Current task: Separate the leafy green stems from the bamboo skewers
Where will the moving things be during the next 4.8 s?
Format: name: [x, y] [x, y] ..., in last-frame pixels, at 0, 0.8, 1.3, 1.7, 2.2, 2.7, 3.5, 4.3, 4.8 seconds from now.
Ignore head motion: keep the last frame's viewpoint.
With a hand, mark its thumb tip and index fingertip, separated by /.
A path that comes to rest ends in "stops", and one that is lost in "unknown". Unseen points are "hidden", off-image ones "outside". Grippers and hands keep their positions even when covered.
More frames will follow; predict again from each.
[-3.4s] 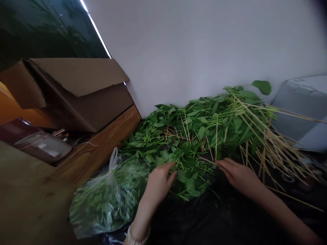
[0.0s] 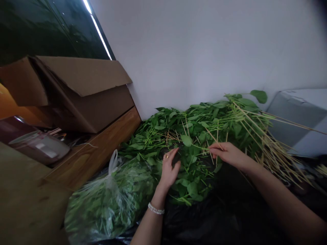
bamboo skewer: [234, 163] [221, 169] [223, 169] [223, 173] [223, 173] [225, 175] [226, 177] [234, 159] [233, 162]
leafy green stem: hidden [181, 165] [183, 170] [180, 171] [180, 171] [180, 171] [183, 174] [211, 172] [201, 168]
left hand: [179, 162]/[179, 149] [177, 158]/[177, 154] [178, 157]/[179, 155] [179, 158]/[179, 155] [178, 157]/[179, 155] [179, 158]/[179, 156] [182, 162]/[182, 160] [183, 168]/[191, 167] [185, 171]/[189, 170]
right hand: [208, 151]/[207, 153] [200, 157]/[199, 163] [202, 159]/[195, 157] [198, 165]/[191, 161] [199, 165]/[191, 162] [200, 166]/[192, 163] [199, 168]/[189, 165] [217, 148]/[213, 149] [216, 149]/[210, 149]

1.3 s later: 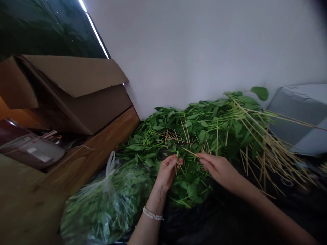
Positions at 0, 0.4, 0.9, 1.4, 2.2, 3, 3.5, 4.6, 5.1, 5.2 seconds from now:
bamboo skewer: [224, 170] [223, 174] [224, 175] [225, 177] [226, 178] [236, 160] [234, 163] [226, 171] [226, 175] [226, 175]
leafy green stem: [182, 171] [179, 173] [179, 173] [179, 173] [182, 176] [211, 174] [201, 169] [192, 181] [188, 183] [188, 183]
leafy green stem: hidden hidden hidden hidden hidden hidden [185, 176] [183, 183] [179, 184] [179, 184]
left hand: [177, 158]/[178, 156] [178, 159]/[178, 156] [177, 158]/[178, 156] [178, 159]/[178, 157] [182, 163]/[181, 161] [182, 169]/[190, 168] [184, 172]/[188, 171] [174, 157]/[174, 153] [177, 159]/[177, 155] [177, 159]/[177, 155]
right hand: [202, 160]/[195, 158] [198, 167]/[190, 162] [199, 166]/[191, 163] [199, 167]/[191, 164] [199, 170]/[189, 167] [217, 149]/[213, 150] [216, 149]/[210, 150] [204, 161]/[199, 163] [200, 167]/[194, 170] [200, 166]/[195, 169]

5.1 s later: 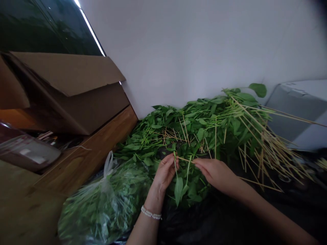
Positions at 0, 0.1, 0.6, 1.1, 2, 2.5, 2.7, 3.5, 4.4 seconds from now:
bamboo skewer: [224, 173] [224, 173] [224, 173] [225, 176] [224, 177] [221, 176] [221, 176] [221, 177] [236, 158]
leafy green stem: [186, 182] [187, 182] [187, 182] [185, 183] [185, 183] [183, 183] [185, 183] [186, 186] [211, 173]
leafy green stem: [178, 182] [177, 182] [177, 183] [177, 183] [177, 183] [177, 184] [178, 184] [179, 185] [199, 161]
left hand: [175, 158]/[175, 154] [175, 157]/[175, 154] [176, 158]/[175, 154] [178, 159]/[177, 156] [179, 159]/[179, 160] [185, 163]/[184, 162] [187, 165]/[186, 164] [187, 164]/[186, 164] [178, 170]/[184, 167]
right hand: [198, 165]/[193, 168] [198, 165]/[193, 168] [198, 165]/[194, 169] [198, 166]/[192, 169] [197, 166]/[194, 171] [194, 167]/[191, 169] [194, 167]/[191, 170] [194, 167]/[191, 171] [214, 145]/[214, 152]

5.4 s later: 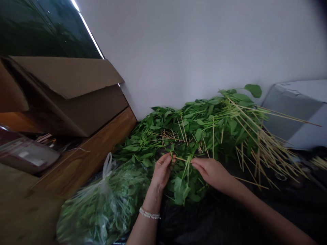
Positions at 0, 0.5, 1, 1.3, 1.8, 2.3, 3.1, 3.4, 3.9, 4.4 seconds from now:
bamboo skewer: [219, 172] [218, 172] [218, 172] [218, 172] [221, 173] [221, 174] [219, 176] [219, 170] [223, 164] [223, 169]
leafy green stem: [188, 184] [187, 184] [187, 184] [187, 184] [187, 184] [187, 184] [184, 186] [189, 187] [205, 181] [190, 182]
leafy green stem: [180, 181] [180, 181] [180, 181] [180, 181] [180, 181] [180, 182] [179, 183] [181, 180] [189, 175] [183, 176]
leafy green stem: [172, 167] [173, 168] [173, 168] [173, 168] [174, 168] [174, 169] [178, 174] [180, 172] [189, 164] [184, 167]
left hand: [172, 157]/[172, 154] [174, 158]/[174, 154] [175, 158]/[174, 155] [174, 158]/[174, 155] [176, 159]/[176, 157] [176, 158]/[175, 157] [184, 165]/[184, 164] [167, 154]/[171, 155] [170, 166]/[172, 161] [173, 159]/[172, 156]
right hand: [194, 165]/[191, 169] [195, 165]/[191, 168] [195, 165]/[190, 167] [195, 165]/[191, 168] [195, 165]/[191, 168] [195, 165]/[192, 170] [192, 168]/[190, 172] [197, 161]/[196, 165] [204, 154]/[206, 161] [200, 158]/[200, 164]

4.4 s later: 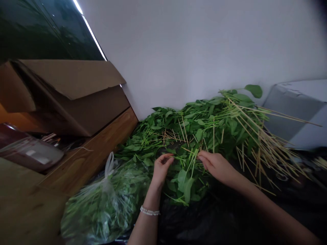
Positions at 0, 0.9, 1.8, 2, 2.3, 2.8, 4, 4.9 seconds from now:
bamboo skewer: [223, 169] [219, 174] [219, 174] [219, 174] [219, 174] [219, 174] [238, 156] [236, 155]
leafy green stem: [190, 181] [186, 185] [186, 186] [186, 186] [186, 186] [186, 186] [240, 166] [197, 158]
leafy green stem: [183, 176] [180, 180] [181, 181] [180, 181] [181, 181] [180, 181] [223, 161] [194, 151]
leafy green stem: [184, 166] [182, 172] [182, 173] [182, 173] [182, 173] [182, 173] hidden [196, 145]
leafy green stem: [173, 162] [174, 167] [176, 169] [176, 169] [176, 169] [177, 170] [197, 148] [193, 143]
left hand: [174, 158]/[172, 156] [172, 158]/[170, 155] [175, 159]/[174, 156] [175, 160]/[174, 156] [176, 160]/[174, 157] [178, 161]/[176, 159] [173, 157]/[174, 158] [179, 172]/[175, 172]
right hand: [200, 157]/[200, 163] [195, 164]/[195, 171] [195, 165]/[194, 171] [195, 165]/[195, 171] [194, 166]/[195, 172] [194, 166]/[195, 172] [216, 144]/[217, 150] [216, 142]/[211, 144]

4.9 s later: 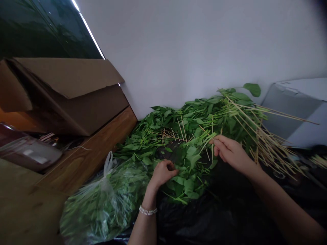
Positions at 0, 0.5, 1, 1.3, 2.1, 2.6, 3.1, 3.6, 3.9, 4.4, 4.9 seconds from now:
bamboo skewer: [234, 154] [231, 156] [230, 157] [230, 157] [229, 160] [228, 163] [217, 172] stops
leafy green stem: [195, 157] [195, 158] [194, 158] [194, 159] [194, 159] [191, 165] [187, 189] stops
leafy green stem: [192, 150] [192, 151] [191, 152] [191, 153] [191, 153] [184, 157] [182, 182] stops
leafy green stem: [195, 144] [194, 144] [193, 145] [193, 146] [192, 146] [188, 149] [183, 173] stops
leafy green stem: [191, 142] [190, 143] [189, 144] [189, 144] [188, 145] [184, 148] [179, 173] stops
left hand: [178, 171]/[174, 171] [172, 160]/[172, 161] [171, 161]/[171, 159] [177, 176]/[175, 174] [174, 160]/[173, 157] [169, 157]/[168, 154] [174, 159]/[172, 155] stops
right hand: [214, 141]/[209, 143] [212, 142]/[208, 144] [211, 143]/[207, 145] [211, 143]/[206, 146] [209, 145]/[206, 148] [208, 147]/[205, 152] [193, 163]/[194, 170] [193, 163]/[193, 170] stops

